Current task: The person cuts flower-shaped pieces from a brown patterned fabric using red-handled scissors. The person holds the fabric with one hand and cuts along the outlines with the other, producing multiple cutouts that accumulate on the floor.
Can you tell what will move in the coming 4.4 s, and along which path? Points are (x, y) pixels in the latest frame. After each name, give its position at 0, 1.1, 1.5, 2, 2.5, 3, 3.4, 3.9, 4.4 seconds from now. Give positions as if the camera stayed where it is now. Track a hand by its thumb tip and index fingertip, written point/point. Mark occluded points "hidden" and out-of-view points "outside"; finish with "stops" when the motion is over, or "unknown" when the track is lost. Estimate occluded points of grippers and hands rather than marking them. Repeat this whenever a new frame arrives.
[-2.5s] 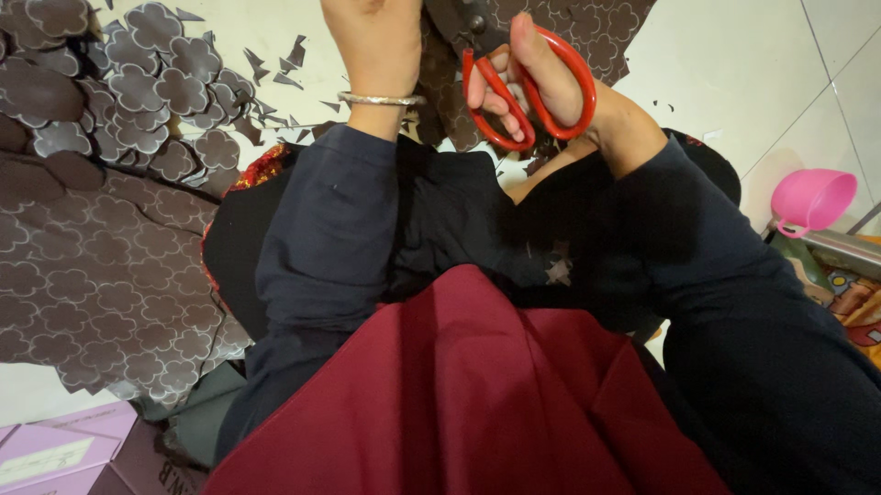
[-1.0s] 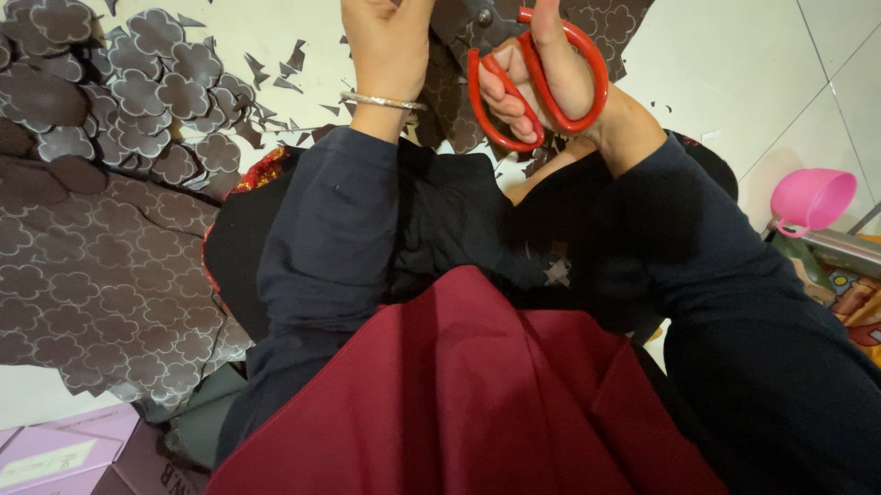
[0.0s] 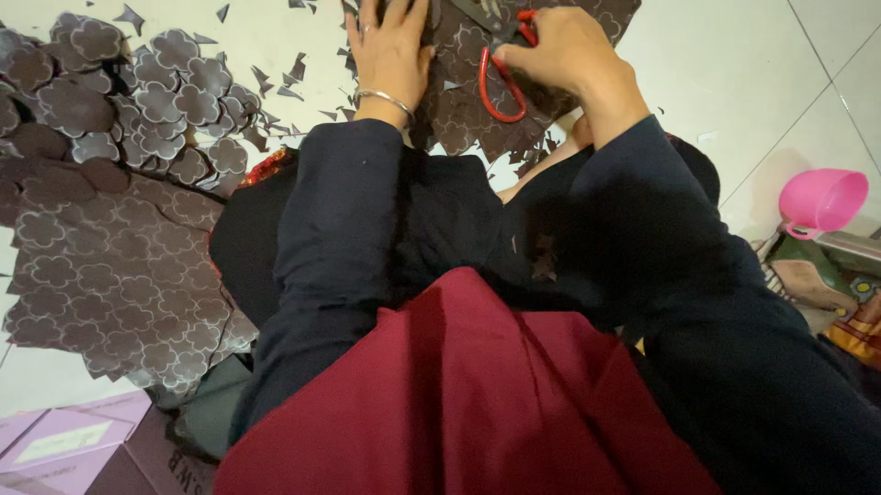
red-handled scissors: (504, 44) outside outside outside (548, 141) (526, 84) (515, 64) (551, 13) (549, 6)
brown patterned fabric sheet: (440, 16) (440, 16) (440, 16) (440, 16) (440, 16) (440, 16) (440, 16) outside (423, 5)
right hand: (502, 54)/(542, 41) outside outside outside (539, 206)/(573, 159) (525, 137)/(567, 75) (522, 109)/(552, 67) (539, 27)/(548, 4) (529, 8)/outside

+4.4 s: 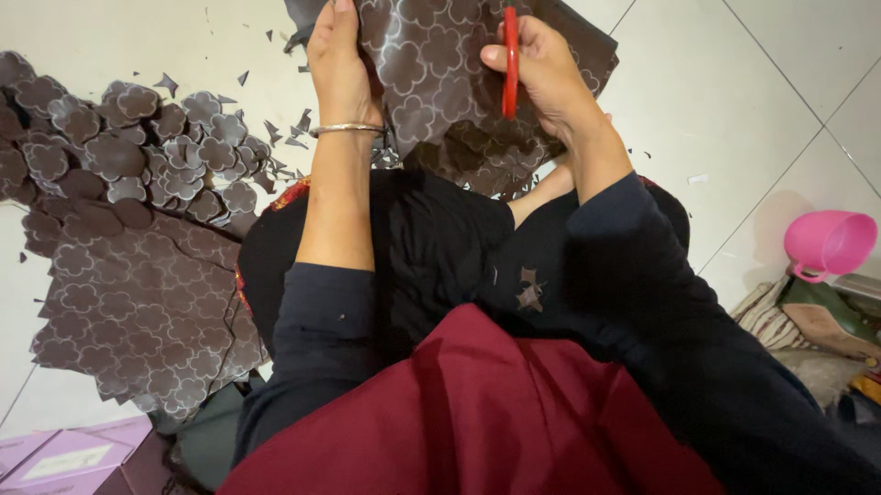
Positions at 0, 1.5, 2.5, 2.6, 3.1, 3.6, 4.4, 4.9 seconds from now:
red-handled scissors: (511, 48) (516, 40) (473, 64) (469, 63) (455, 84) (457, 78) stops
brown patterned fabric sheet: (417, 52) (399, 29) (302, 49) (286, 52) (311, 52) (325, 54) stops
left hand: outside (446, 28)/(445, 16) outside/(372, 13) outside/(360, 22) (352, 2)/(378, 45) (372, 6)/(397, 50) (372, 11)/(392, 51) (368, 11)/(387, 52)
right hand: (487, 49)/(495, 35) (477, 39)/outside (446, 73)/(462, 67) (441, 81)/(458, 77) (426, 94)/(446, 99) (431, 84)/(448, 103) (434, 81)/(455, 112) (435, 80)/(460, 113)

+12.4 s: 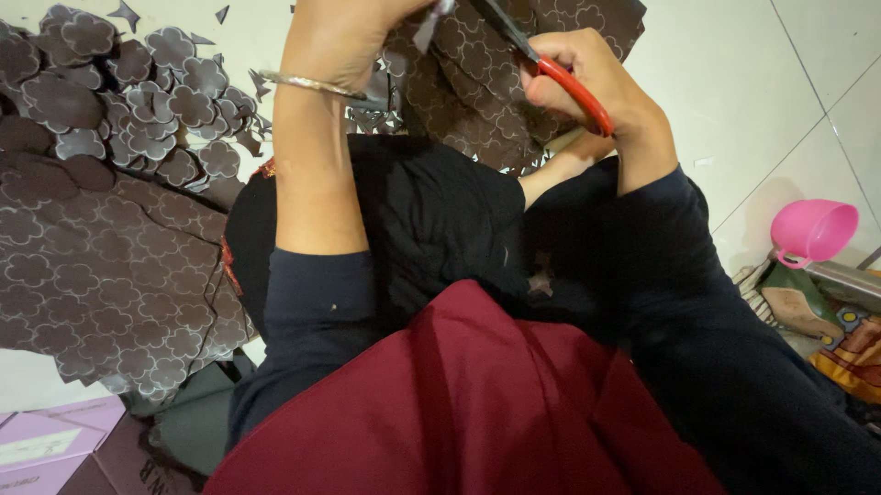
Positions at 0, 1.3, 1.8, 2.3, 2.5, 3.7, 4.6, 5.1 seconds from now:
red-handled scissors: (540, 63) (548, 48) (560, 52) (551, 51) (552, 52) (544, 46) (530, 40) (535, 30)
small brown fabric flower piece: (429, 22) outside outside outside outside outside outside outside
left hand: (429, 9)/(426, 19) outside outside outside outside outside outside outside
right hand: (526, 94)/(540, 93) (543, 78)/(554, 87) (557, 84)/(571, 95) (547, 79)/(552, 101) (546, 81)/(560, 92) (543, 77)/(533, 88) (530, 60)/(532, 97) (546, 44)/(535, 86)

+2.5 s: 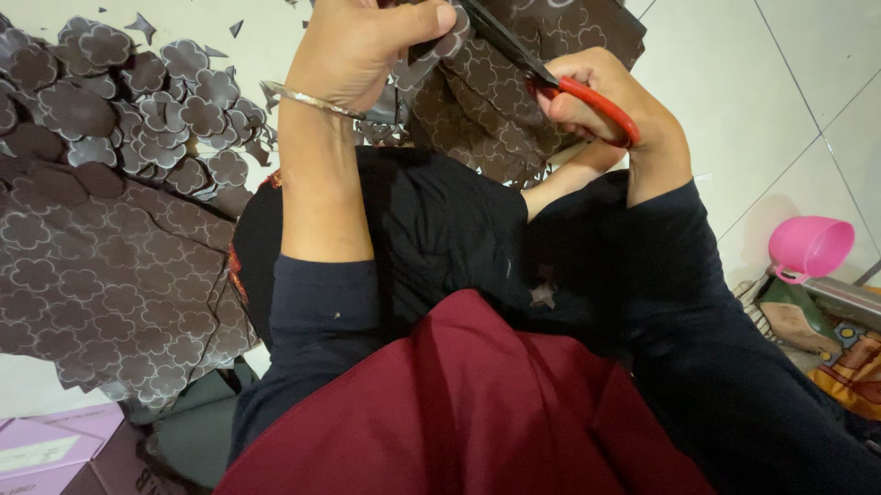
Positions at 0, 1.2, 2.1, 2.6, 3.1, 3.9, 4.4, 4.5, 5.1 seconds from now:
red-handled scissors: (556, 84) (548, 77) (535, 73) (540, 63) (538, 33) (539, 16) (535, 13) stops
small brown fabric flower piece: (440, 30) (431, 13) (439, 28) (435, 25) outside (486, 23) (486, 19) stops
left hand: (446, 13)/(437, 10) outside (438, 6)/(430, 4) (430, 1)/outside outside (487, 45)/(491, 5) (485, 41)/(487, 18) (485, 41)/(487, 17) (483, 38)/(485, 8)
right hand: (551, 112)/(562, 119) (548, 108)/(537, 114) (536, 93)/(536, 123) (551, 78)/(538, 112) (515, 44)/(509, 67) (505, 33)/(506, 37) (501, 29)/(506, 35) stops

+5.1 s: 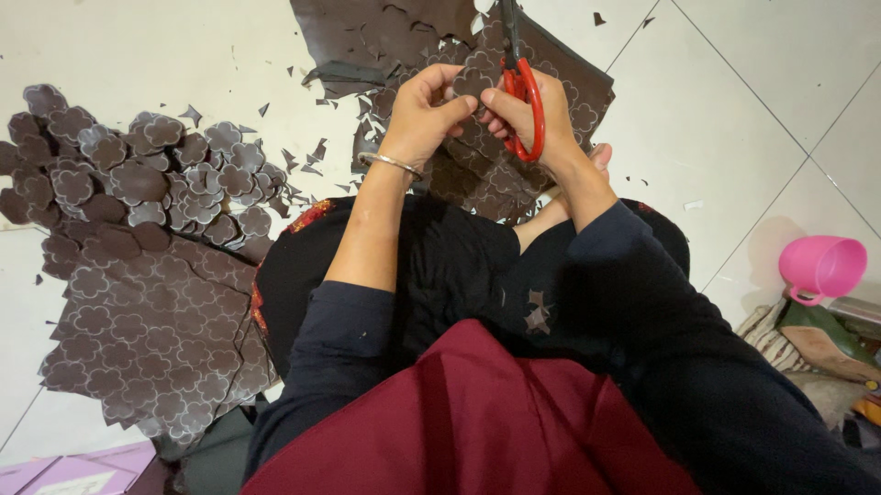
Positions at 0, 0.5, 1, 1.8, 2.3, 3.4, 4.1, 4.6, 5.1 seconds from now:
red-handled scissors: (516, 74) (511, 67) (500, 62) (509, 77) (524, 78) (514, 62) (498, 73) (475, 92) (480, 91)
small brown fabric flower piece: (475, 81) (475, 74) (464, 80) (467, 92) (473, 77) (474, 73) (425, 33) stops
left hand: (473, 101)/(473, 77) (470, 95)/(471, 70) (474, 90)/(474, 72) (479, 104)/(478, 83) (472, 78)/(474, 78) (476, 72)/(479, 68) (432, 35)/(432, 34) stops
right hand: (486, 91)/(494, 95) (485, 88)/(491, 92) (477, 85)/(481, 88) (485, 98)/(490, 103) (489, 79)/(496, 80) (483, 82)/(490, 87) (484, 86)/(477, 93) (466, 112)/(458, 113) (482, 106)/(468, 121)

